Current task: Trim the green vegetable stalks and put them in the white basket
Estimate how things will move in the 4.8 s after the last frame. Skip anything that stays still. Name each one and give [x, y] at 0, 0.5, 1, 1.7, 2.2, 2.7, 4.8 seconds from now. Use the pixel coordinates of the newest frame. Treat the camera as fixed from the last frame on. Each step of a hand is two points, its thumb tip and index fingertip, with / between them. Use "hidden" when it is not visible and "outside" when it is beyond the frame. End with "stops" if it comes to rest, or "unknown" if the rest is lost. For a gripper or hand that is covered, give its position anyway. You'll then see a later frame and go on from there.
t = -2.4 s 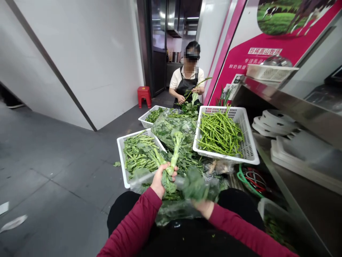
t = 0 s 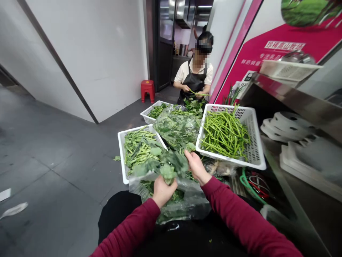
bunch of leafy broccolini stalks: [168, 173] [163, 175] [165, 177] [168, 177] [167, 173] [171, 181] [178, 169]
left hand: [175, 180]/[173, 178] [173, 182]/[171, 182] [174, 186]/[171, 183] [170, 182]/[170, 182] [175, 182]/[173, 182] [178, 192]/[176, 190] [183, 186]/[184, 181]
right hand: [184, 153]/[185, 157] [188, 160]/[191, 153] [175, 174]/[179, 176] [185, 160]/[188, 164] [192, 163]/[194, 160] [196, 162]/[199, 165] [226, 176]/[224, 169]

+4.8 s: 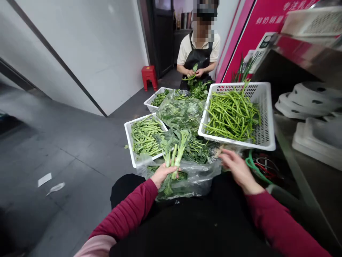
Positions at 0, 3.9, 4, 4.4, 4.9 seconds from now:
bunch of leafy broccolini stalks: [173, 153] [177, 185] [162, 179] [165, 173] [166, 180]
left hand: [178, 168]/[180, 164] [173, 197]/[172, 194] [172, 184]/[176, 185] [176, 185]/[171, 189] [172, 198]/[173, 202]
right hand: [222, 158]/[221, 152] [167, 175]/[165, 184] [182, 174]/[182, 182] [177, 192]/[174, 196] [179, 181]/[176, 177]

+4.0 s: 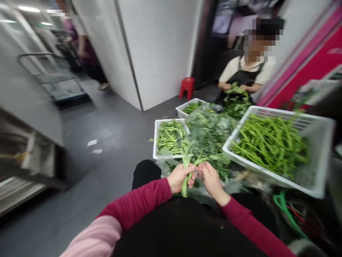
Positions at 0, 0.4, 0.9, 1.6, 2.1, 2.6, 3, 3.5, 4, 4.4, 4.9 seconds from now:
bunch of leafy broccolini stalks: [188, 162] [189, 161] [189, 166] [203, 161] [197, 155] [206, 152] [207, 163] [200, 169] [200, 168] [201, 167] [200, 163]
left hand: [197, 166]/[198, 170] [199, 171]/[193, 173] [194, 177]/[192, 182] [203, 180]/[196, 178] [201, 168]/[196, 166] [197, 167]/[195, 162] [197, 172]/[200, 164] [205, 178]/[200, 175] [206, 174]/[199, 173] [207, 176]/[199, 174] [205, 173]/[198, 171]
right hand: [205, 166]/[203, 172] [195, 180]/[191, 183] [200, 172]/[196, 170] [203, 164]/[201, 162] [207, 168]/[205, 163] [207, 167]/[206, 171] [209, 163]/[211, 165] [213, 169]/[218, 170] [213, 165]/[215, 167] [212, 167]/[214, 170] [209, 173]/[211, 172]

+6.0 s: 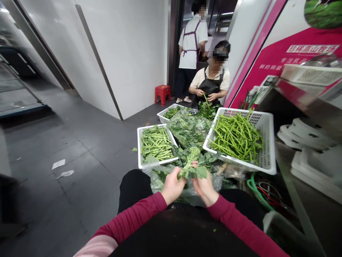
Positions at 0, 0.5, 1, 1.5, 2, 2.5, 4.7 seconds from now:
bunch of leafy broccolini stalks: [187, 164] [182, 170] [189, 173] [190, 172] [188, 173] [186, 176] hidden
clear plastic bag of broccolini: [183, 187] [183, 187] [183, 187] [183, 187] [183, 187] [183, 187] [189, 156]
left hand: [185, 178]/[183, 177] [182, 170]/[182, 172] [191, 181]/[185, 179] [194, 186]/[187, 182] [187, 177]/[185, 177] [185, 180]/[184, 180] [186, 150]/[186, 146]
right hand: [194, 164]/[196, 164] [194, 160]/[195, 163] [190, 172]/[192, 174] [198, 168]/[198, 170] [204, 164]/[202, 164] [203, 168]/[202, 167] [204, 161]/[203, 165]

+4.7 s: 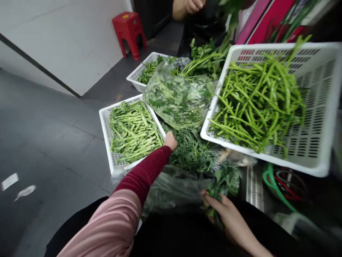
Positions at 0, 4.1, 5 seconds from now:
clear plastic bag of broccolini: [174, 191] [161, 171] [167, 169]
right hand: [206, 196]/[202, 195] [183, 154]/[184, 151] [194, 144]/[194, 140]

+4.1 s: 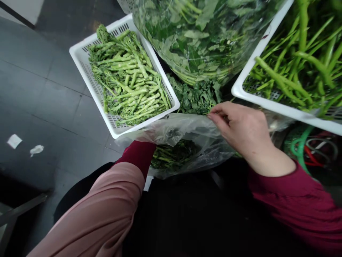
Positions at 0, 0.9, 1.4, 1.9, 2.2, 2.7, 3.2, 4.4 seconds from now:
clear plastic bag of broccolini: [179, 146] [192, 145] [193, 168] [198, 192] [183, 144] [186, 153] [178, 153] [168, 209]
right hand: [210, 117]/[209, 113] [240, 99]/[236, 94] [274, 98]/[263, 89] [250, 125]/[252, 95] [213, 177]/[190, 165] [196, 166]/[178, 155] [196, 142]/[194, 123] [172, 220]/[169, 212]

